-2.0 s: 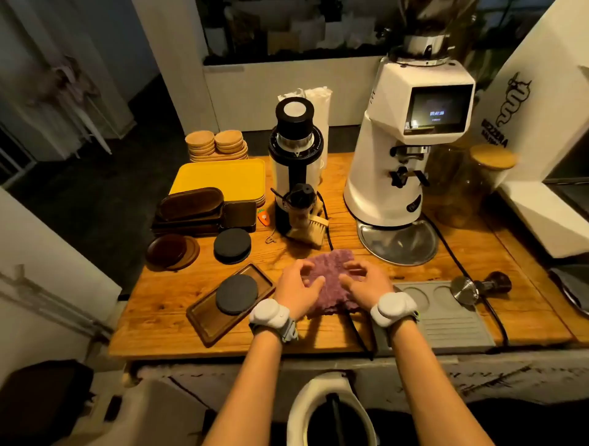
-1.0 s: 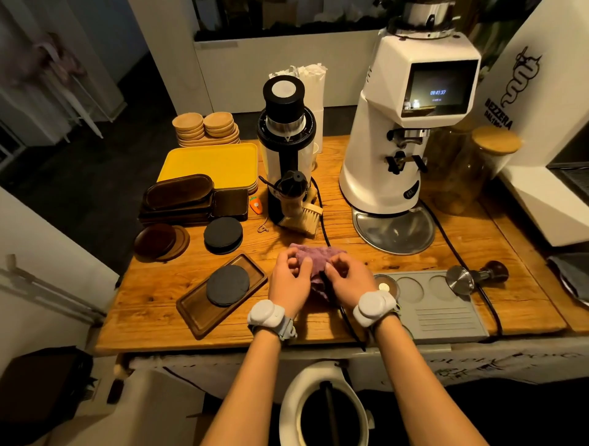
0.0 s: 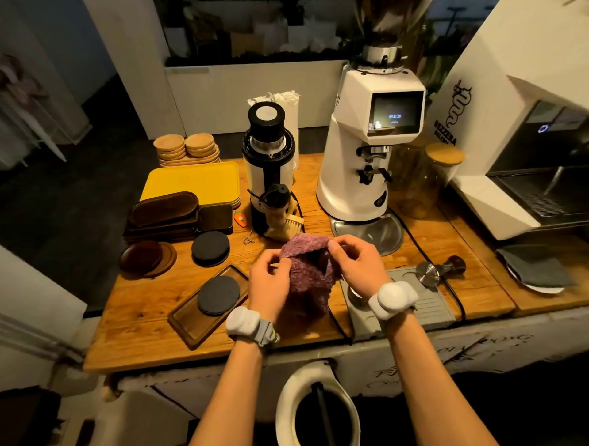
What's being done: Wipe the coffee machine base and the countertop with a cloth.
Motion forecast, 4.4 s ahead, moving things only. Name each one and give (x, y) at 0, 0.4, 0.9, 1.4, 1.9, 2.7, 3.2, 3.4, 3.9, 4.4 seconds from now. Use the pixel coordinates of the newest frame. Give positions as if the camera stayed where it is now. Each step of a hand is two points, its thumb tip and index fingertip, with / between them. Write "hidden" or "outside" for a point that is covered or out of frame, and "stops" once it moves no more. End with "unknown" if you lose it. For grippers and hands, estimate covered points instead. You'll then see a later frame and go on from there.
purple cloth: (308, 267) (313, 266) (337, 205) (331, 229) (324, 244) (325, 245) (335, 249) (330, 239) (330, 240) (348, 267)
left hand: (287, 256)/(292, 256) (286, 228)/(291, 235) (329, 186)/(323, 180) (325, 235)/(317, 228) (315, 261)/(315, 231) (325, 254)/(328, 241) (330, 254)/(329, 242) (330, 243)/(327, 226) (324, 243)/(326, 228) (342, 264)/(340, 250)
right hand: (331, 241)/(325, 246) (334, 227)/(336, 239) (345, 198)/(345, 185) (338, 240)/(338, 233) (337, 264)/(332, 239) (333, 256)/(328, 238) (342, 258)/(335, 248) (338, 248)/(333, 235) (333, 247)/(327, 233) (360, 265)/(349, 253)

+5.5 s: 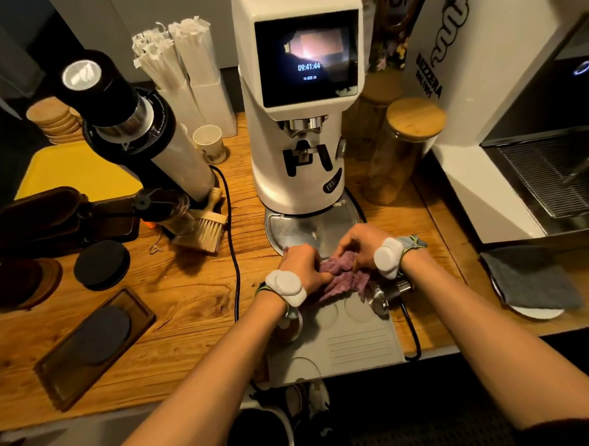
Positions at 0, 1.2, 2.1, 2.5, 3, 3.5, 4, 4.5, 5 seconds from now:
purple cloth: (341, 276) (398, 249) (393, 226) (398, 245) (412, 230) (410, 236) (394, 253) (386, 229) (386, 252)
left hand: (332, 273)/(316, 274) (389, 256)/(389, 231) (378, 217)/(386, 209) (382, 235)/(386, 232) (400, 228)/(414, 211) (404, 233)/(404, 223) (383, 246)/(384, 240) (383, 220)/(380, 213) (374, 249)/(380, 237)
right hand: (355, 265)/(337, 257) (408, 259)/(403, 225) (395, 221)/(388, 202) (397, 240)/(391, 224) (417, 220)/(408, 211) (414, 231)/(407, 215) (404, 248)/(393, 236) (385, 213)/(383, 210) (394, 247)/(385, 238)

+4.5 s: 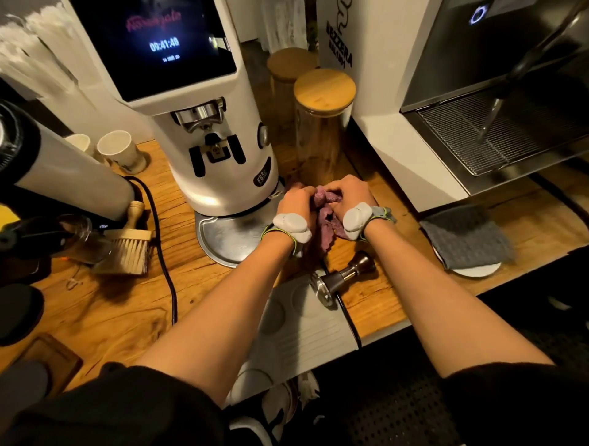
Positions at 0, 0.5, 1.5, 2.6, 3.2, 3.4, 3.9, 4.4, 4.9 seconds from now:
purple cloth: (326, 213) (327, 238) (257, 238) (222, 253) (270, 225) (257, 224) (213, 241) (234, 261) (201, 293)
left hand: (319, 206)/(317, 198) (312, 238)/(318, 224) (211, 237)/(197, 219) (198, 254)/(201, 241) (200, 253)/(201, 242) (200, 252)/(201, 242) (197, 257)/(202, 245) (196, 250)/(201, 239) (174, 275)/(178, 258)
right hand: (322, 198)/(320, 194) (335, 232)/(325, 223) (268, 227)/(257, 201) (235, 250)/(218, 243) (283, 215)/(270, 207) (271, 217)/(255, 205) (227, 240)/(213, 233) (248, 255)/(236, 253) (211, 289)/(203, 281)

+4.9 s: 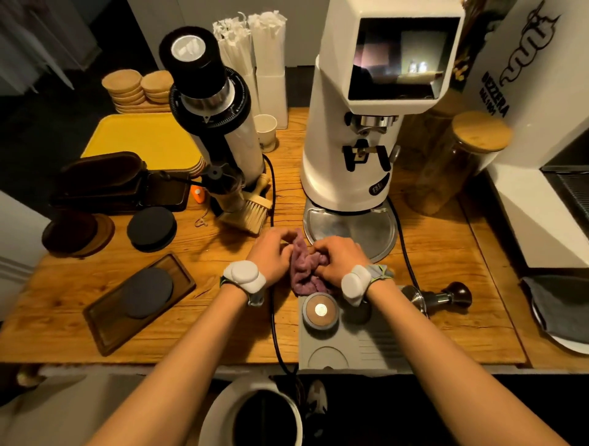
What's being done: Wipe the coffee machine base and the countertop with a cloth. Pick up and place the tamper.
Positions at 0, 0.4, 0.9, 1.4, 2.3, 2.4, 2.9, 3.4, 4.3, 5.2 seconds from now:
purple cloth: (306, 267) (290, 253) (287, 259) (288, 277) stops
round wood-topped coffee distributor: (320, 311) (320, 311) (320, 311) (320, 311) (321, 311) (321, 310) (325, 311) (357, 309) (362, 307) hidden
left hand: (293, 244)/(298, 231) (282, 251)/(283, 227) (273, 255)/(280, 245) (272, 281)/(267, 265) (318, 335)/(309, 290) (318, 333)/(310, 292) (323, 331)/(318, 296) (355, 328)/(353, 291) (365, 327)/(356, 282) (449, 307)/(430, 287)
right hand: (318, 266)/(311, 257) (294, 244)/(281, 240) (289, 251)/(281, 247) (289, 278)/(288, 242) (332, 323)/(337, 300) (332, 328)/(338, 301) (334, 334)/(340, 301) (367, 328)/(371, 296) (377, 318)/(379, 297) (475, 288)/(476, 283)

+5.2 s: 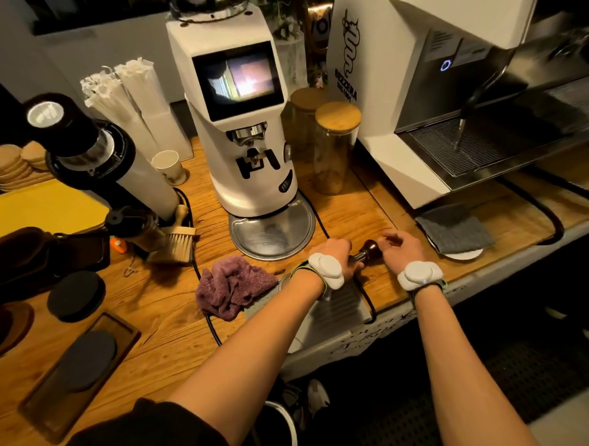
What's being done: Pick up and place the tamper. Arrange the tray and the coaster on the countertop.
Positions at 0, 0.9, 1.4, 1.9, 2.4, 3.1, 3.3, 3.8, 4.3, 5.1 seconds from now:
purple cloth: (232, 286) (232, 286) (232, 286) (232, 286) (232, 286) (225, 289) (226, 286) (170, 353) (171, 358) (152, 293)
steel tamper with dark wooden handle: (363, 255) (347, 253) (334, 264) (330, 268) (328, 271) (335, 267) stops
left hand: (361, 261)/(346, 252) (346, 270)/(339, 259) (339, 277)/(333, 258) (326, 281)/(326, 255) (291, 272)/(290, 260) (220, 307)/(218, 279) (216, 303)/(217, 281) (151, 371)/(160, 339) (154, 372)/(155, 333) (137, 297)/(139, 279)
right hand: (380, 239)/(381, 235) (356, 235)/(353, 232) (334, 253)/(334, 245) (325, 259)/(327, 250) (314, 243)/(317, 237) (230, 309)/(220, 274) (233, 294)/(225, 276) (162, 367)/(173, 348) (178, 371)/(164, 338) (160, 301)/(147, 276)

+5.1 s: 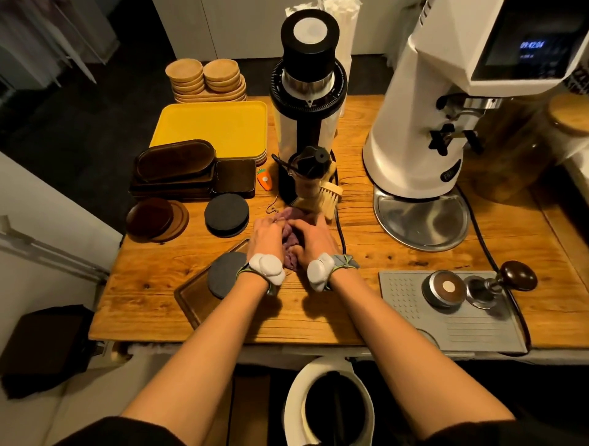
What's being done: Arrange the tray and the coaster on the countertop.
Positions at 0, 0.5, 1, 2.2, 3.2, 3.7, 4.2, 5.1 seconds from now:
purple cloth: (292, 237) (309, 261) (324, 249) (316, 308) (263, 311) stops
round dark grey coaster: (227, 274) (227, 274) (227, 274) (227, 274) (230, 274) (225, 260) (221, 216) (224, 207)
left hand: (281, 236)/(283, 220) (293, 261)/(300, 244) (308, 250)/(318, 235) (308, 303)/(312, 279) (217, 281)/(206, 270) (209, 262)/(199, 253) (206, 215)/(196, 205) (212, 206)/(202, 195)
right hand: (298, 247)/(291, 220) (312, 271)/(309, 243) (331, 256)/(326, 235) (319, 314)/(319, 285) (244, 264)/(248, 254) (250, 249)/(246, 243) (243, 207)/(241, 201) (245, 201)/(243, 197)

